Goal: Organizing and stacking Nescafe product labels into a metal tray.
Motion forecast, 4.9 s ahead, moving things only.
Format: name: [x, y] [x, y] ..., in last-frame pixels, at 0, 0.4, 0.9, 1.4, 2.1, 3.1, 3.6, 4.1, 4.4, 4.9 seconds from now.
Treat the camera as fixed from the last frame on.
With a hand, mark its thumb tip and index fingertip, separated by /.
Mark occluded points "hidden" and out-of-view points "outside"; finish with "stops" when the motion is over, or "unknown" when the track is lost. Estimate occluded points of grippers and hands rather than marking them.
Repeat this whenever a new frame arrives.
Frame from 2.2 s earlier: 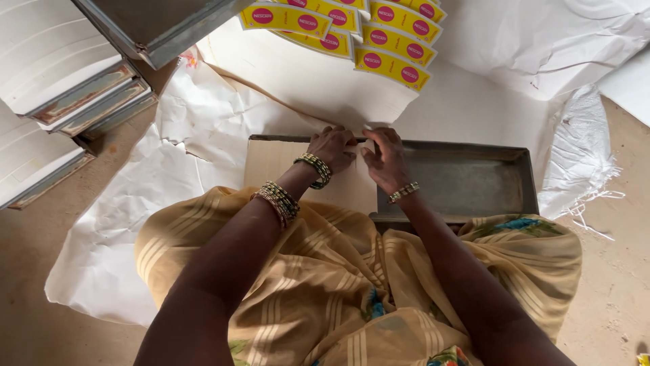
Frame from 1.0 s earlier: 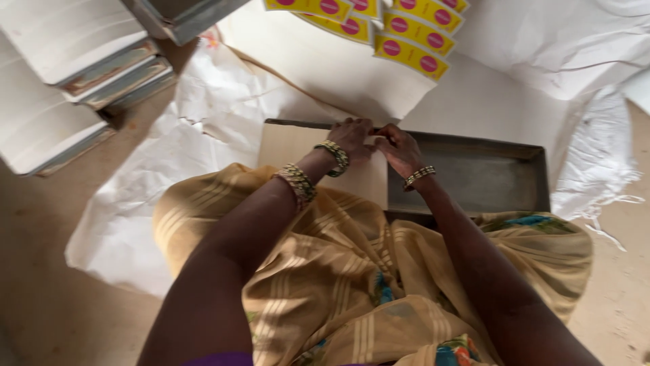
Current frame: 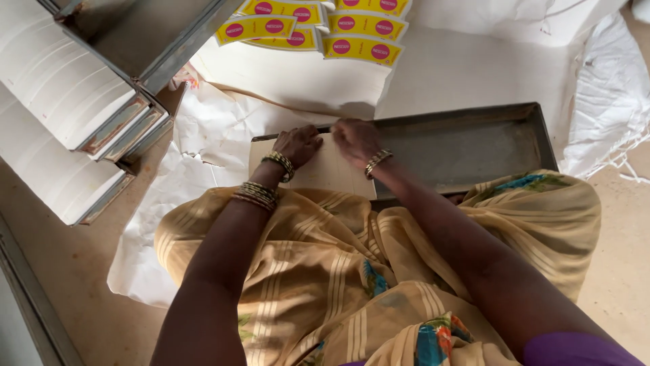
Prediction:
left hand: [319, 139]/[315, 137] [321, 139]/[305, 124] [348, 146]/[329, 115] [380, 164]/[368, 129] [380, 132]/[374, 132] [293, 145]/[295, 142] [297, 147]/[297, 143] [309, 146]/[306, 143] [317, 148]/[314, 144] [356, 169]/[338, 133]
right hand: [336, 131]/[339, 130] [343, 124]/[345, 120] [370, 151]/[376, 153] [390, 152]/[386, 149] [381, 151]/[383, 149] [379, 155]/[381, 153] [379, 156]/[381, 154] [379, 156]/[382, 155] [378, 157]/[381, 156] [368, 167]/[372, 158]

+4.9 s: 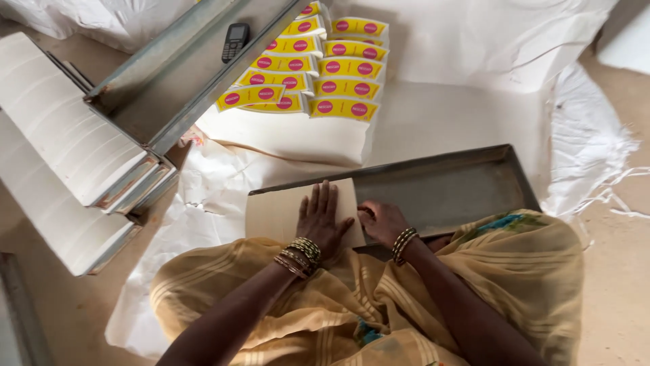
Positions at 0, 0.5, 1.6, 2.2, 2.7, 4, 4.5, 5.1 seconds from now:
small bundle of yellow Nescafe labels: [360, 28] [360, 28] [353, 45] outside [410, 165] [434, 194] [419, 190] [409, 216]
left hand: [349, 214]/[330, 182] [330, 80]/[310, 53] [327, 84]/[317, 57] [331, 96]/[318, 61] [398, 143]/[374, 115] [409, 207]/[410, 189] [414, 194]/[404, 185] [357, 181]/[352, 166]
right hand: [359, 211]/[364, 202] [361, 64]/[361, 61] [335, 62]/[347, 64] outside [416, 146]/[419, 146] [450, 196]/[449, 179] [431, 204]/[434, 191] [408, 210]/[413, 201]

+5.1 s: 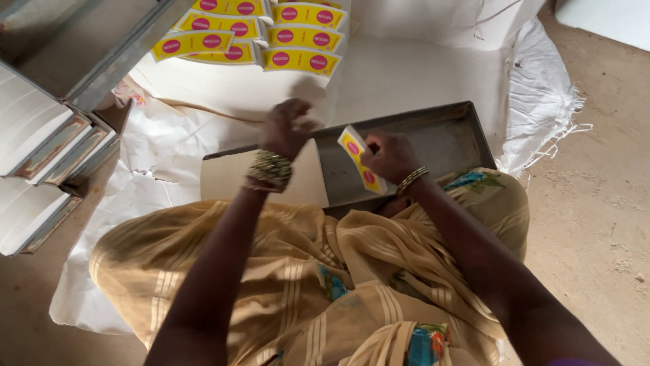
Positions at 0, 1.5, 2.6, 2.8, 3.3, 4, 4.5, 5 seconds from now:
small bundle of yellow Nescafe labels: [362, 161] [326, 181] hidden hidden hidden hidden hidden hidden
thick bundle of yellow Nescafe labels: [302, 50] [302, 50] [302, 50] [302, 50] [299, 49] [285, 52] [277, 40] [271, 31]
left hand: [313, 124]/[308, 110] [324, 156]/[316, 131] [276, 17]/outside [271, 18]/outside [269, 26]/outside [262, 25]/outside [260, 25]/[252, 2] [253, 21]/[253, 4]
right hand: [361, 155]/[366, 147] [329, 203]/[334, 179] outside/[310, 4] [292, 6]/[297, 4] [294, 8]/[299, 6] outside/[294, 5] [279, 6]/[295, 25] [285, 40]/[292, 19]

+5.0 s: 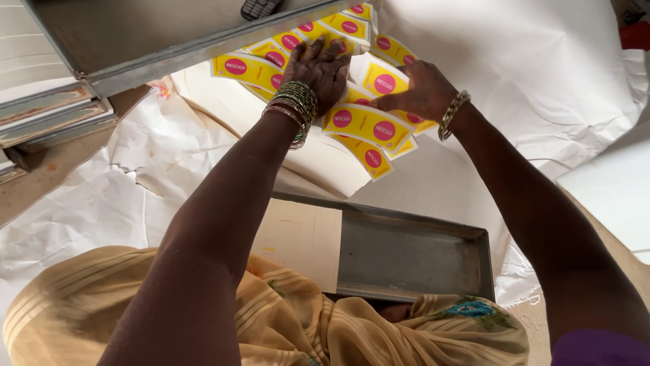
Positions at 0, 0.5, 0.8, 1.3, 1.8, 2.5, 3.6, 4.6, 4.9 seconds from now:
thick bundle of yellow Nescafe labels: [383, 110] [535, 107] [507, 229] [418, 323] outside outside [377, 319] [428, 245] [422, 235]
left hand: [342, 71]/[346, 53] [344, 74]/[349, 51] [364, 85]/[360, 57] [400, 285]/[391, 247] [409, 348]/[400, 300] outside [304, 239]/[331, 218] [390, 253]/[416, 205] [381, 242]/[401, 202]
right hand: [374, 110]/[383, 90] [533, 91]/[523, 83] [524, 214]/[517, 195] [416, 271]/[407, 242] outside/[434, 342] outside [363, 271]/[342, 248] [415, 255]/[421, 214] [410, 252]/[441, 201]

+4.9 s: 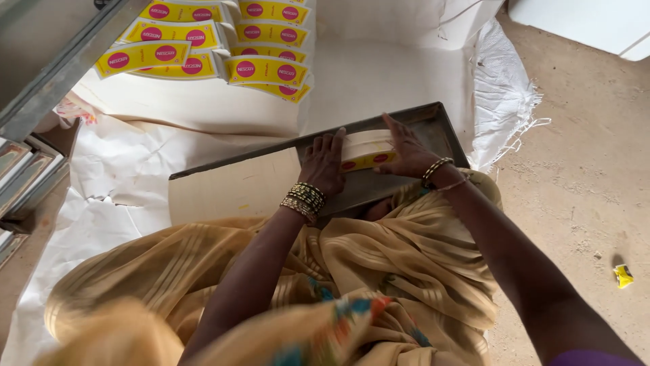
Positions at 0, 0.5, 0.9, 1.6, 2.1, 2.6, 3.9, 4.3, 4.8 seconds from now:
thick bundle of yellow Nescafe labels: [366, 150] [369, 154] [364, 157] [367, 159] [362, 156] [363, 149] [361, 155] [365, 166] [335, 181]
left hand: [341, 175]/[342, 131] [350, 182]/[350, 139] [348, 176]/[349, 143] [348, 177]/[348, 145] [347, 174]/[347, 144] [370, 165]/[359, 129] [347, 170]/[346, 146] [288, 159]/[272, 134] [292, 169]/[284, 158]
right hand: [374, 173]/[385, 114] [384, 170]/[389, 113] [374, 172]/[371, 133] [384, 182]/[379, 130] [373, 172]/[370, 139] [363, 172]/[369, 140] [367, 173]/[361, 137] [356, 169]/[376, 146] [326, 186]/[345, 166]

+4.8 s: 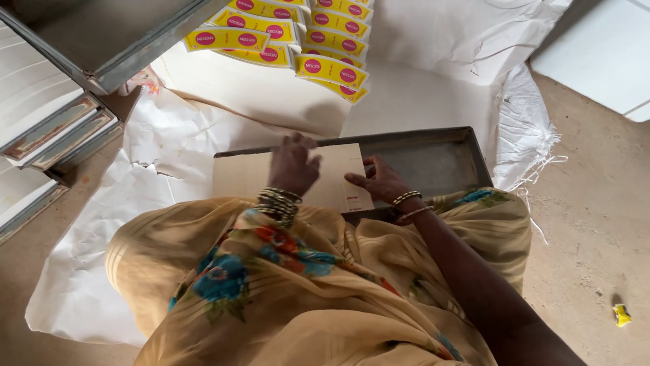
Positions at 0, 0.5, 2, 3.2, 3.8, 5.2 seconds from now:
thick bundle of yellow Nescafe labels: [354, 178] [348, 179] [349, 174] [339, 195] stops
bundle of yellow Nescafe labels: [331, 71] [331, 71] [331, 71] [312, 79] [316, 83] [422, 83]
left hand: [320, 158]/[314, 147] [327, 163]/[318, 137] [359, 191]/[353, 155] [289, 41]/[269, 18] [286, 41]/[266, 18] [286, 48]/[268, 23]
right hand: [348, 179]/[364, 166] [360, 186]/[362, 180] [361, 198]/[359, 179] [315, 111]/[327, 77] [298, 55]/[320, 73] [439, 79]/[447, 55]

